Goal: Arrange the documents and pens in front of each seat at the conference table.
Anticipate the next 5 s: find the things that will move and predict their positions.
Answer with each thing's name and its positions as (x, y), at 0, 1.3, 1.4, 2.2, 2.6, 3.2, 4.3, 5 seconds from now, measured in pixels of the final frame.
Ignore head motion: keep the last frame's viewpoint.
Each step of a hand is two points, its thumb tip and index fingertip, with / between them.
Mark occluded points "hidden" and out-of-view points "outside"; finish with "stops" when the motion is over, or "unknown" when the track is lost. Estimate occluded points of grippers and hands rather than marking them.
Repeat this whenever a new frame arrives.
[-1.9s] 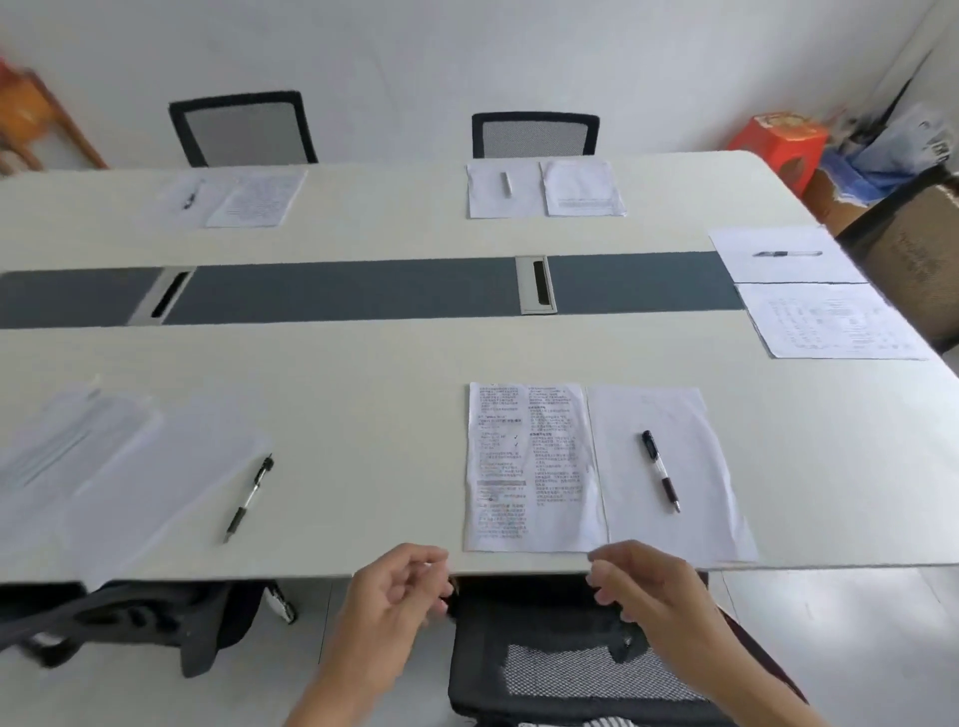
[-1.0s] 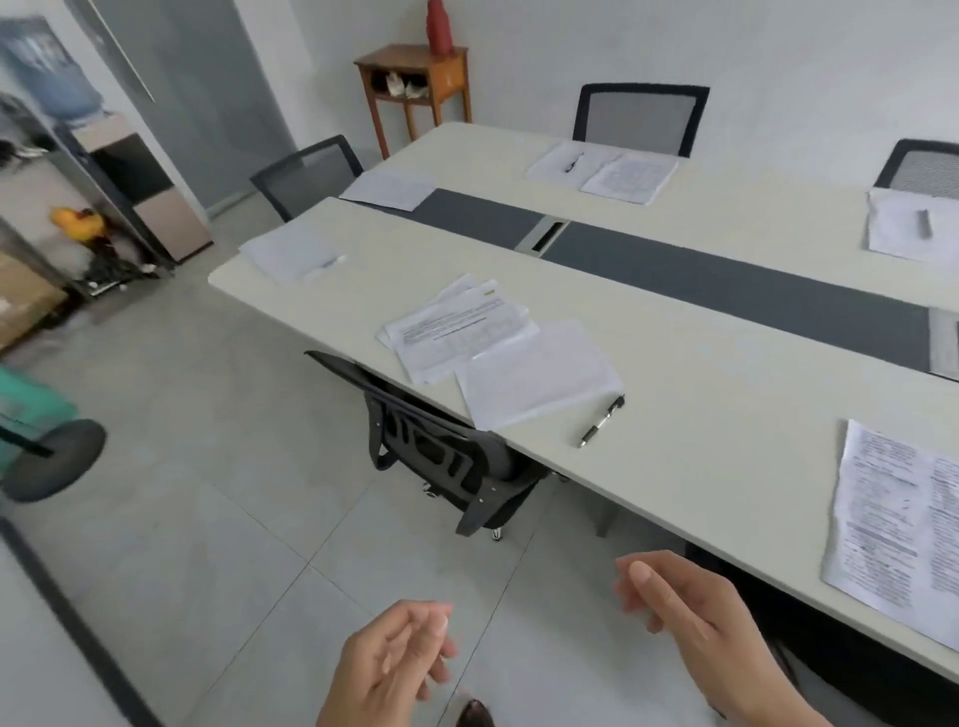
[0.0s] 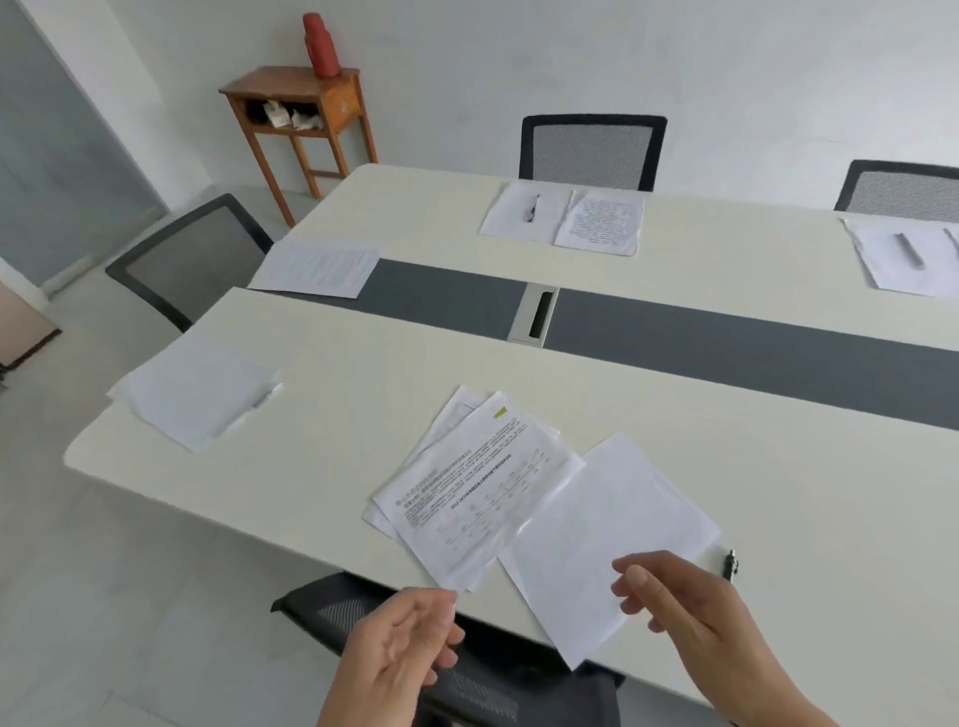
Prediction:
printed paper stack with yellow-green logo: (475, 489) (485, 456) (498, 428) (456, 412) (451, 471) (456, 482) stops
blank white sheet: (607, 543) (607, 543) (607, 543) (607, 543) (607, 543) (595, 540) (587, 530) (587, 530)
black and white pen: (730, 567) (730, 567) (730, 567) (730, 567) (730, 567) (730, 567) (630, 515) (584, 521)
left hand: (455, 614)/(466, 611) (432, 448)/(427, 449) (436, 428)/(437, 427) (410, 410)/(413, 398) (396, 448)/(404, 427) (410, 521)/(428, 472) (429, 534)/(442, 480) (427, 537)/(440, 483)
right hand: (634, 567)/(612, 573) (543, 511)/(541, 518) (532, 487)/(554, 481) (479, 424)/(479, 421) (480, 462)/(482, 463) (539, 549)/(574, 501) (620, 536)/(629, 526) (559, 551)/(594, 529)

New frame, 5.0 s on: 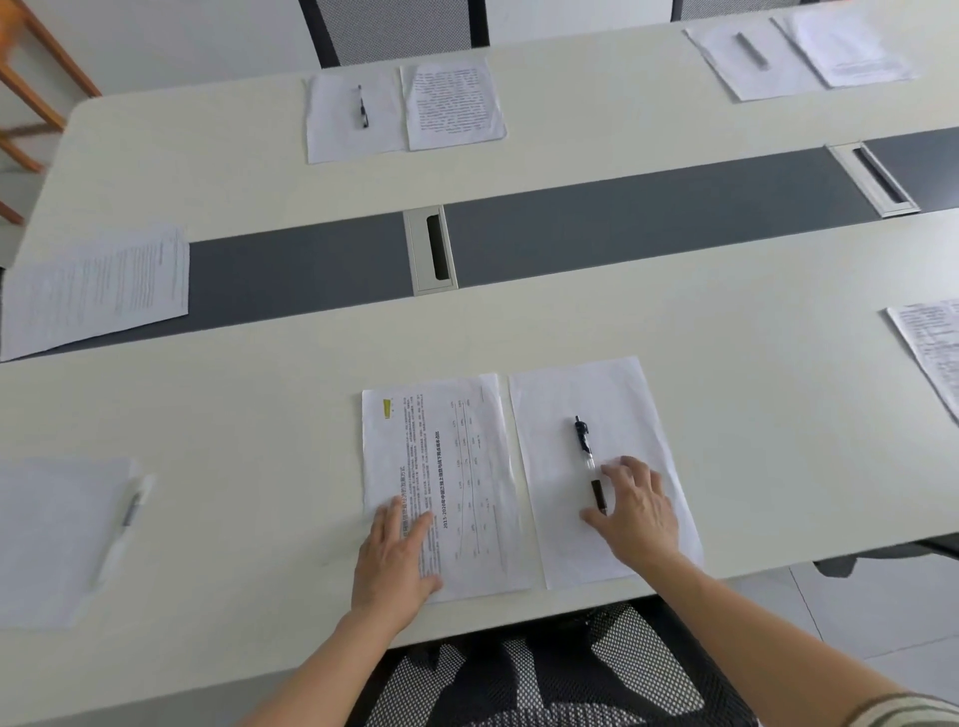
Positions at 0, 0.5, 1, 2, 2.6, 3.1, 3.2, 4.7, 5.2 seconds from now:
left hand: (444, 568)/(426, 501) (448, 571)/(432, 504) (423, 584)/(428, 565) outside outside outside outside outside (51, 271)/(61, 243)
right hand: (583, 508)/(602, 466) (579, 505)/(598, 465) (599, 549)/(599, 541) outside outside outside outside outside outside

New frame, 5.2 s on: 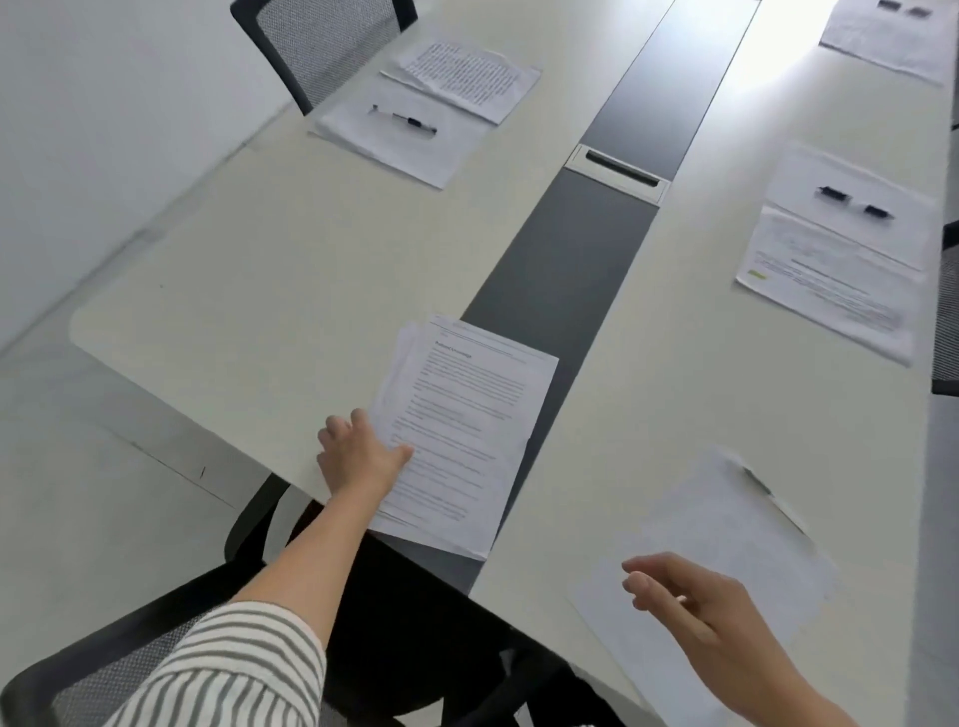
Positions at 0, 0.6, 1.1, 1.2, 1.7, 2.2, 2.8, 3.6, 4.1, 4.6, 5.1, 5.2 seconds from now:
stack of printed text pages: (457, 432) (541, 374) (533, 403) (534, 415) (506, 399) (459, 422) (433, 414) stops
blank white sheet: (704, 577) (704, 577) (704, 577) (704, 577) (704, 577) (704, 577) (704, 577) (704, 577) (703, 602) (643, 552) (589, 506) (580, 502)
white pen with gray grip: (772, 501) (772, 501) (772, 501) (772, 501) (772, 501) (772, 501) (772, 501) (772, 501) (772, 501) (786, 496) (615, 513) (601, 504)
left hand: (409, 447)/(365, 425) (480, 446)/(478, 416) (449, 411)/(445, 392) (448, 418)/(449, 416) (426, 443)/(428, 430) (395, 486)/(383, 453) (368, 488)/(355, 449) (622, 579)/(603, 541) (640, 601)/(639, 604) (564, 574)/(561, 587) (545, 592)/(525, 537) (529, 585)/(508, 530)
right hand: (631, 584)/(622, 586) (582, 458)/(579, 421) (586, 427)/(592, 403) (581, 439)/(590, 410) (545, 408)/(542, 409) (490, 434)/(497, 443) (471, 461)/(479, 411) (795, 591)/(830, 565) (790, 546)/(819, 512) (793, 510)/(790, 510) (615, 542)/(626, 524) (599, 535)/(611, 516)

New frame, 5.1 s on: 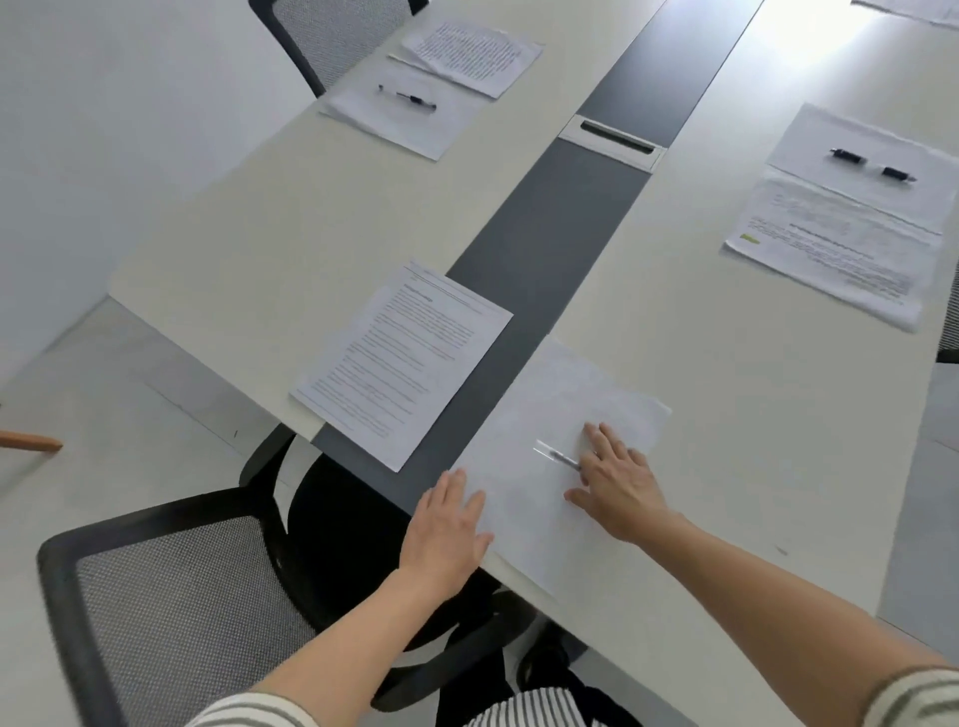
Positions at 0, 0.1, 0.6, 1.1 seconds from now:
blank white sheet: (551, 457) (540, 452) (523, 441) (515, 439)
white pen with gray grip: (571, 462) (558, 453) (541, 430) (521, 423)
left hand: (490, 525)/(479, 477) (476, 518)/(463, 469) (458, 501)/(449, 452) (455, 499)/(445, 452)
right hand: (565, 486)/(582, 473) (550, 479)/(567, 464) (531, 452)/(551, 454) (509, 418)/(530, 446)

